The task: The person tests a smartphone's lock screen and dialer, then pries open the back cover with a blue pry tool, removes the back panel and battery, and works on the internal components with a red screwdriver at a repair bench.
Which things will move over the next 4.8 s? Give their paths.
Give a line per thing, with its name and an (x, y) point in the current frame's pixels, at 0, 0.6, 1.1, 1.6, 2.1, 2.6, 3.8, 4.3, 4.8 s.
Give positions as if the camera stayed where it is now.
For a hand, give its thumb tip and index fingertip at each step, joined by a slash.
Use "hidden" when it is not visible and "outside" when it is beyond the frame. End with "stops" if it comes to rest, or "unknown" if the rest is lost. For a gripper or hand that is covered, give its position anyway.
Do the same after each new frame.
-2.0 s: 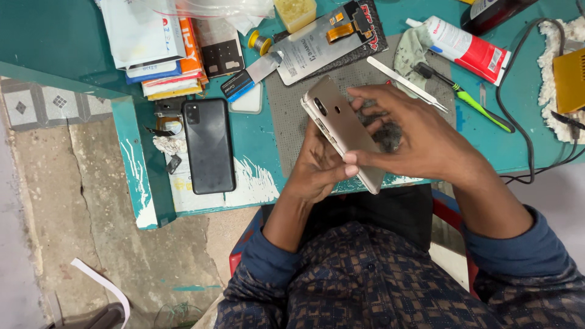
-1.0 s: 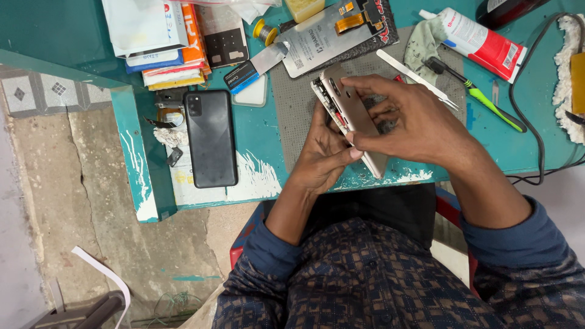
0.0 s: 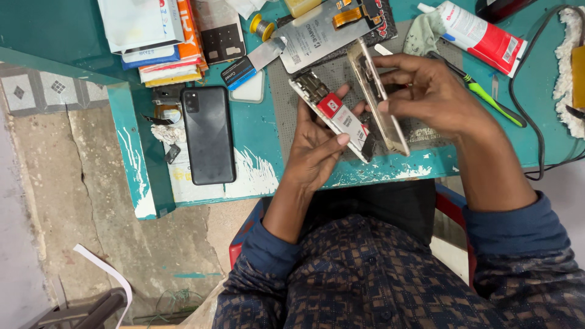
opened smartphone body: (332, 115) (278, 145) (270, 161) (281, 163) stops
gold phone back cover: (379, 97) (364, 102) (323, 121) stops
red and white battery: (342, 121) (287, 154) (280, 169) (288, 170) stops
left hand: (349, 139)/(313, 78) (290, 161)/(280, 111) (278, 179)/(271, 130) (288, 181)/(286, 132) (296, 182)/(287, 128) (293, 183)/(291, 128) (286, 179)/(284, 127) (288, 177)/(288, 125) (290, 177)/(291, 126)
right hand: (383, 108)/(372, 62) (375, 103)/(362, 79) (373, 122)/(374, 111) (370, 121)/(381, 117) (367, 120)/(378, 116) (378, 128)/(384, 120) unknown

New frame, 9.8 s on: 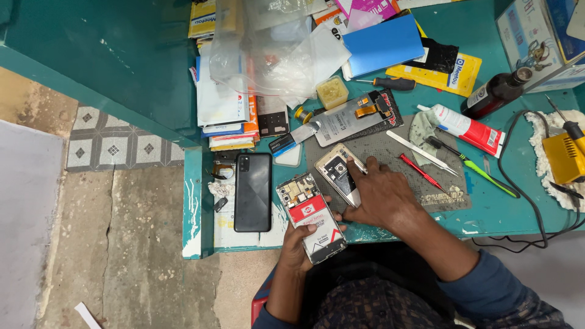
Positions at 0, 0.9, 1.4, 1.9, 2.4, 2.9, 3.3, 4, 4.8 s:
opened smartphone body: (311, 218) (311, 219) (312, 218) (306, 225) (288, 243) (347, 203) (376, 196) stops
gold phone back cover: (345, 179) (345, 179) (346, 179) (347, 183) (320, 186) (308, 183) (308, 183) (308, 182) (303, 179)
red and white battery: (314, 224) (315, 225) (316, 224) (310, 232) (293, 251) (355, 211) (384, 202) (384, 194) (384, 194)
left hand: (314, 227)/(320, 195) (315, 228)/(325, 197) (315, 228)/(321, 195) (309, 236)/(313, 202) (290, 260)/(296, 218) (313, 213)/(345, 183) (345, 211)/(376, 194) (318, 208)/(292, 183) (306, 212)/(285, 188)
right hand: (349, 211)/(355, 161) (342, 215)/(354, 161) (345, 212)/(356, 161) (351, 202)/(356, 155) (341, 205)/(345, 157) (365, 238)/(385, 176) (385, 232)/(405, 184) (420, 207)/(438, 180) (412, 225)/(420, 217)

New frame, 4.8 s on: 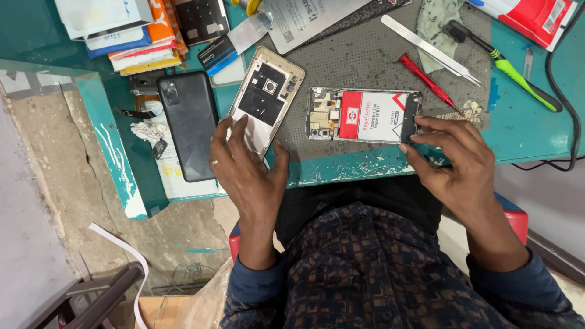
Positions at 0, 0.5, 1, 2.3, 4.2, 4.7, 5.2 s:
gold phone back cover: (265, 102) (264, 101) (269, 115) (247, 131) (247, 131) (241, 129) (230, 120)
black smartphone: (192, 126) (192, 126) (192, 126) (191, 125) hidden (207, 6) (207, 6)
left hand: (275, 143)/(241, 118) (275, 136)/(234, 107) (284, 146)/(238, 123) (225, 157)/(193, 153) unknown
right hand: (406, 148)/(417, 139) (403, 141)/(426, 127) (409, 135)/(428, 132) (421, 132)/(441, 129) (413, 132)/(429, 132) (398, 142)/(420, 129) (391, 135)/(412, 121)

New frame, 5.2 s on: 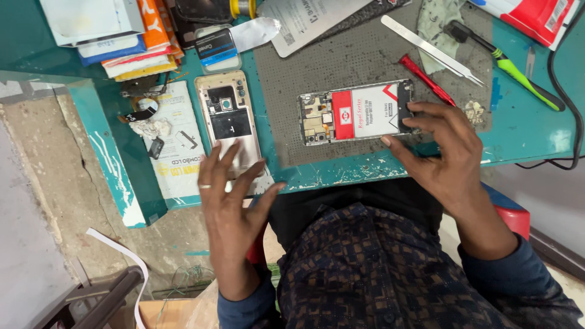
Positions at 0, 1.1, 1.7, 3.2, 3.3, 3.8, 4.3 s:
red screwdriver: (428, 80) (509, 98) (496, 95) (466, 79) (448, 87) (445, 84) (444, 92)
left hand: (281, 184)/(263, 161) (345, 132)/(313, 93) (287, 141)/(300, 109) (360, 130)/(327, 93) (358, 129)/(327, 93) (354, 132)/(312, 89) (355, 131)/(306, 85)
right hand: (392, 136)/(413, 122) (473, 98)/(499, 86) (461, 103)/(543, 100) (463, 106)/(495, 73) (451, 111)/(475, 71) (442, 106)/(473, 64) (415, 97)/(424, 89)

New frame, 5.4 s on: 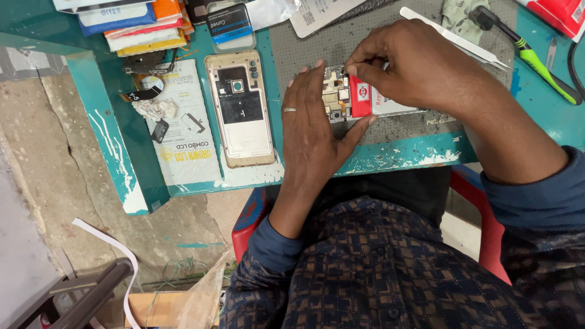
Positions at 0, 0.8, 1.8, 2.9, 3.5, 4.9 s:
opened smartphone body: (370, 92) (370, 93) (374, 88) (375, 90) (375, 89) (377, 76)
left hand: (376, 119)/(318, 65) (376, 119)/(318, 65) (372, 123)/(332, 67) (371, 124)/(350, 62) (369, 123)/(351, 59) (367, 122)/(344, 51)
right hand: (357, 73)/(354, 62) (351, 68)/(354, 60) (474, 77)/(438, 77) (455, 113)/(414, 104) (436, 89)/(408, 71) (401, 112)/(397, 88)

